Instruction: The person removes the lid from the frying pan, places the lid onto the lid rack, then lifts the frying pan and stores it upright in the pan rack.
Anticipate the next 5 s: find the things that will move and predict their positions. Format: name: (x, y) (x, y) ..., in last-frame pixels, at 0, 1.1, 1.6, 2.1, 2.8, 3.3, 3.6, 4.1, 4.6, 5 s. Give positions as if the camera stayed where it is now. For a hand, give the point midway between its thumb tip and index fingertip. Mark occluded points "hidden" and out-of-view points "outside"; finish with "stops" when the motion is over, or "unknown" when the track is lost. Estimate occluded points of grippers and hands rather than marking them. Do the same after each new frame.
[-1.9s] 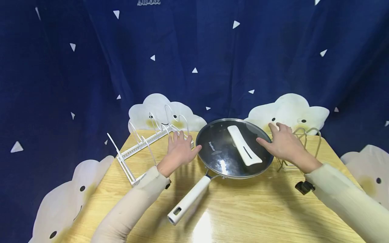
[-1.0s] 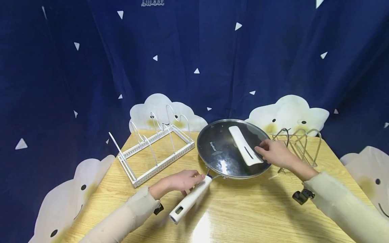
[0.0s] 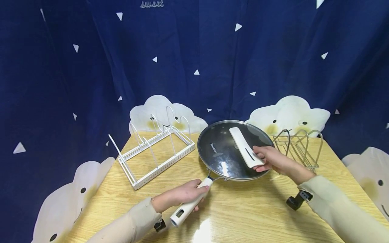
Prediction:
glass lid with white handle: (236, 150) (237, 150) (237, 150) (237, 150) (237, 149) (240, 143) (248, 139) (269, 132) (299, 130) (322, 125)
left hand: (209, 188) (208, 190) (209, 190) (209, 190) (208, 190) (209, 191) (207, 189) (213, 172) (240, 158) (258, 152)
right hand: (254, 152) (246, 150) (245, 153) (244, 153) (243, 153) (248, 150) (257, 148) (277, 145) (303, 143) (320, 141)

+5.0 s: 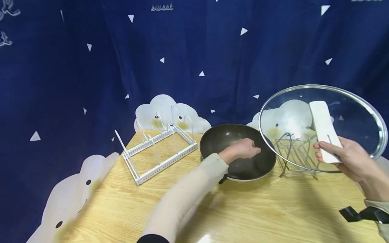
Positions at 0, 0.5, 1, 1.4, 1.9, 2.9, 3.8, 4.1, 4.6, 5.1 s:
glass lid with white handle: (322, 128) (338, 123) (352, 119) (357, 117) (355, 120) (341, 130) (332, 134) stops
left hand: (258, 153) (279, 149) unknown
right hand: (320, 144) (335, 138) (345, 136) (345, 136) (342, 142) (325, 151) (318, 153) (316, 151) stops

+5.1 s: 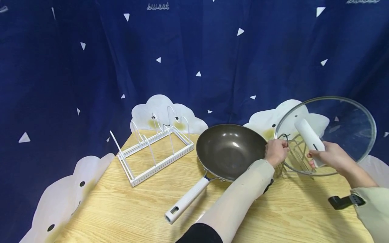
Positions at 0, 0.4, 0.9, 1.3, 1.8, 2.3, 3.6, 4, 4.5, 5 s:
left hand: (290, 149) (291, 149) (291, 149) (290, 149) (288, 147) (271, 139) (198, 172) (192, 191) (197, 208) (206, 212)
right hand: (311, 150) (311, 150) (311, 151) (312, 151) (317, 148) (317, 141) (261, 170) (247, 182) (230, 189) (222, 187)

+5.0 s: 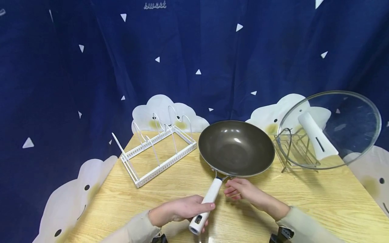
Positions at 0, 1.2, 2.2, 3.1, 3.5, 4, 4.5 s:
white frying pan with dark interior: (236, 149) (238, 145) (237, 144) stops
left hand: (214, 209) (237, 208) (259, 207) (263, 205) (265, 205) (263, 208) (263, 208)
right hand: (228, 184) (230, 183) (236, 182) stops

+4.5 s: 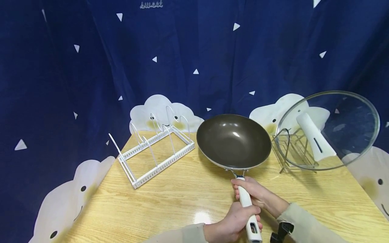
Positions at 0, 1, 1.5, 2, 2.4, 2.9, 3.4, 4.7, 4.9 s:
white frying pan with dark interior: (234, 142) (237, 124) (244, 114) (241, 102) (239, 95) (226, 93) (215, 96) (187, 100) (185, 101)
left hand: (260, 210) (259, 208) (258, 209) (257, 200) (255, 195) (254, 193) (252, 192) (235, 189) (233, 188)
right hand: (234, 184) (234, 174) (236, 169) (233, 163) (231, 162) (228, 162) (225, 163) (206, 160) (204, 160)

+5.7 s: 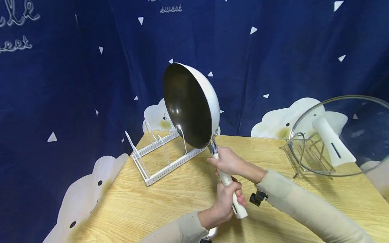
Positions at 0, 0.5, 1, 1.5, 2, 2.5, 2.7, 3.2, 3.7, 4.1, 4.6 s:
white frying pan with dark interior: (191, 106) (188, 109) (186, 112) (184, 115) (184, 118) (182, 120) stops
left hand: (241, 186) (239, 184) (235, 183) (232, 181) (230, 181) (228, 181) (227, 181) (226, 180) (228, 179) stops
right hand: (212, 160) (210, 160) (207, 159) (205, 160) (204, 160) (203, 161) stops

